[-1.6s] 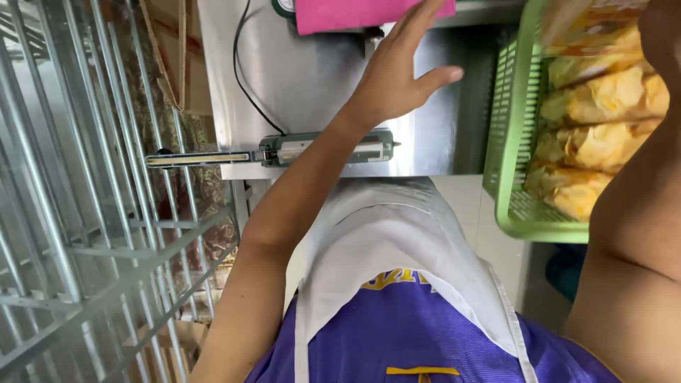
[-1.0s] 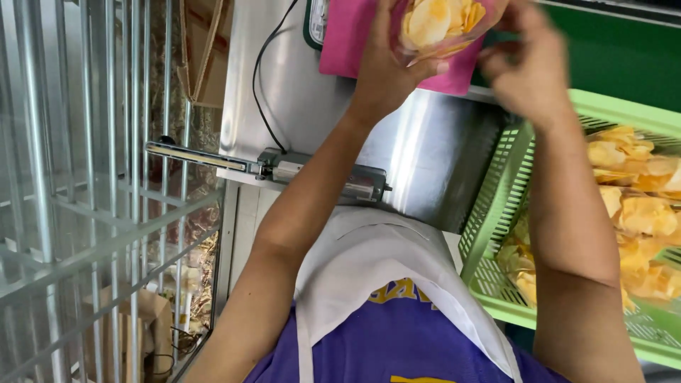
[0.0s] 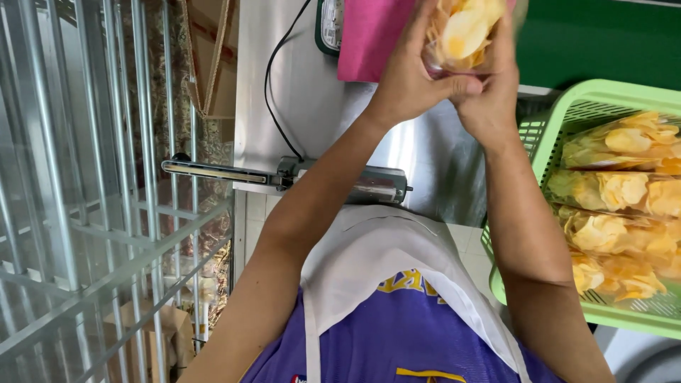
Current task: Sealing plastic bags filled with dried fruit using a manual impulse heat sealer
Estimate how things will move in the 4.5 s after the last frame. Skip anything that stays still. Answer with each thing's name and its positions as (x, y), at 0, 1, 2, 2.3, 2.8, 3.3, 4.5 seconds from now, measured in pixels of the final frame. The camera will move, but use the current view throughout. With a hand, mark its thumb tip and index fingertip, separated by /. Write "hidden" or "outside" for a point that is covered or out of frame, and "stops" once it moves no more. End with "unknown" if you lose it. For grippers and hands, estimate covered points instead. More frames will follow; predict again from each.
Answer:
clear bag of yellow chips: (464, 32) (451, 29) (458, 49) (457, 47) (458, 66) (452, 70) (442, 68)
left hand: (483, 88)/outside (452, 64)/outside (456, 45)/(449, 40) (439, 68)/(442, 59) (453, 72)/(449, 75) (460, 64)/(461, 61) (434, 38)/(436, 38)
right hand: (429, 65)/outside (442, 74)/(497, 4) (469, 49)/(486, 48) (463, 73)/(480, 69) (466, 73)/(480, 66) (456, 69)/(464, 61) (475, 38)/(482, 31)

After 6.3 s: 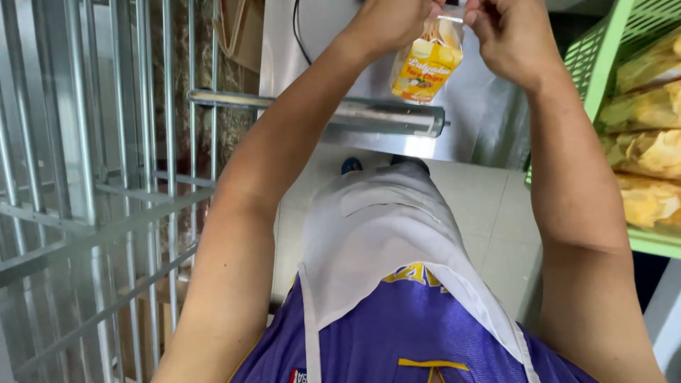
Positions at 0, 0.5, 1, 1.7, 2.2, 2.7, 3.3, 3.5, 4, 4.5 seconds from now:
clear bag of yellow chips: (428, 60) (394, 97) (386, 108) (387, 110) (389, 103) (394, 95) stops
blue-grey heat sealer lever with black knob: (240, 100) (240, 100) (240, 100) hidden hidden (249, 108) (345, 122) (361, 116) (364, 117) (367, 115)
left hand: (434, 12)/(430, 14) (376, 96)/(379, 99) (359, 117)/(363, 121) (370, 140)/(382, 122) (374, 147)/(387, 122) (366, 152)/(377, 136) (363, 153)/(383, 125) (366, 152)/(384, 124) stops
right hand: (475, 14)/(472, 23) (415, 104)/(409, 109) (401, 117)/(392, 119) (390, 124)/(388, 124) (390, 127)/(387, 125) (279, 115)/(272, 104) (432, 84)/(419, 107) (422, 82)/(444, 104) (409, 87)/(425, 104) (417, 89)/(433, 106)

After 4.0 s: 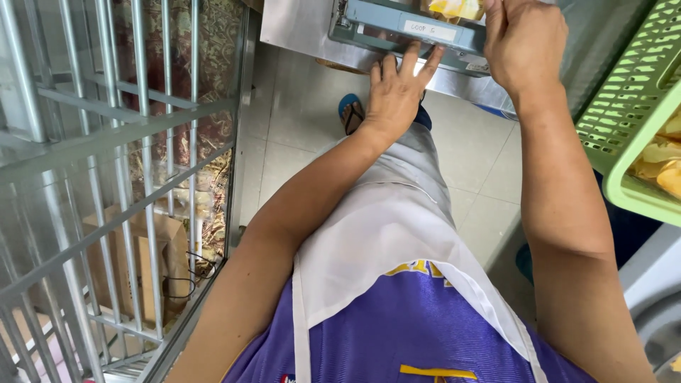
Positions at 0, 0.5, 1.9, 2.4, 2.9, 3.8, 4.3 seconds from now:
clear bag of yellow chips: (454, 9) (459, 3) outside outside outside (457, 11) (466, 6)
blue-grey heat sealer lever with black knob: (432, 30) (433, 28) (433, 28) (437, 26) (394, 20) (298, 7) (298, 7)
left hand: (406, 81)/(440, 48) (410, 80)/(442, 47) (407, 89)/(441, 52) (405, 86)/(439, 49) (412, 88)/(419, 80) (395, 93)/(427, 54) outside
right hand: outside/(504, 23) (497, 0)/(510, 29) (500, 7)/(512, 36) outside/(518, 22) unknown

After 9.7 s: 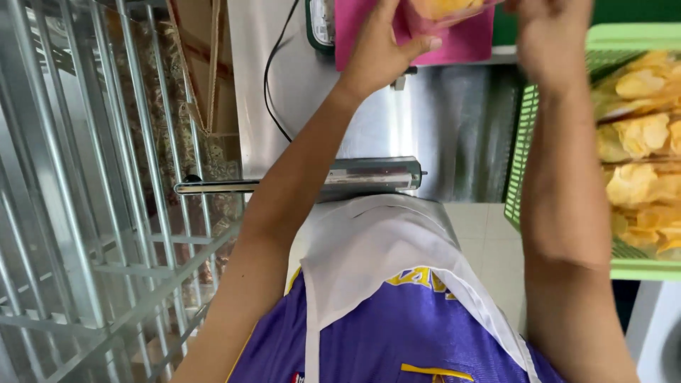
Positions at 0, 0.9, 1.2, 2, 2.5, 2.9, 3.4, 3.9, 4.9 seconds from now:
clear bag of yellow chips: (449, 11) outside (452, 3) (435, 7) outside outside outside outside (433, 34)
left hand: (439, 44)/outside (467, 36)/outside (459, 47)/outside (453, 36)/outside (438, 3)/outside (435, 0)/outside outside outside (427, 28)/(425, 35)
right hand: (496, 17)/outside (420, 19)/outside (430, 46)/outside (422, 40)/outside (455, 9)/outside (463, 7)/outside outside outside/(465, 0) (442, 37)/(448, 30)

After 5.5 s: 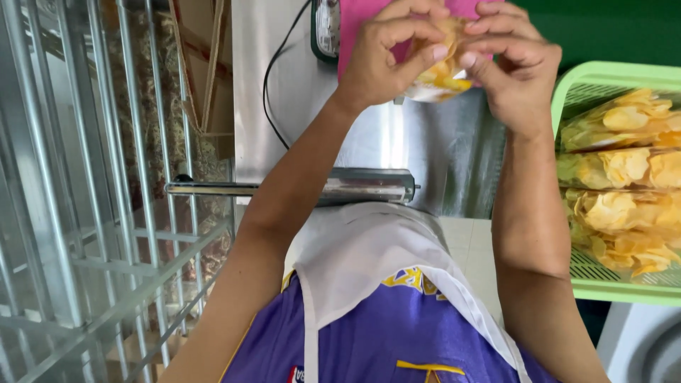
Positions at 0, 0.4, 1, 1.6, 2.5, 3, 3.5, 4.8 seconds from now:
clear bag of yellow chips: (443, 62) (446, 63) (451, 55) (451, 53) (453, 49) (447, 57) (449, 66) (452, 56)
left hand: (445, 49)/(447, 44) (438, 40)/(445, 17) (449, 18)/(451, 2) (459, 16)/(444, 10) (450, 36)/(445, 36) (451, 46)/(444, 39) (455, 50)/(455, 51) (460, 29)/(463, 18)
right hand: (461, 53)/(466, 46) (468, 58)/(472, 52) (478, 37)/(484, 33) (479, 23)/(483, 29) (484, 55)/(490, 46) (468, 57)/(471, 52) (460, 59)/(470, 55) (468, 35)/(502, 12)

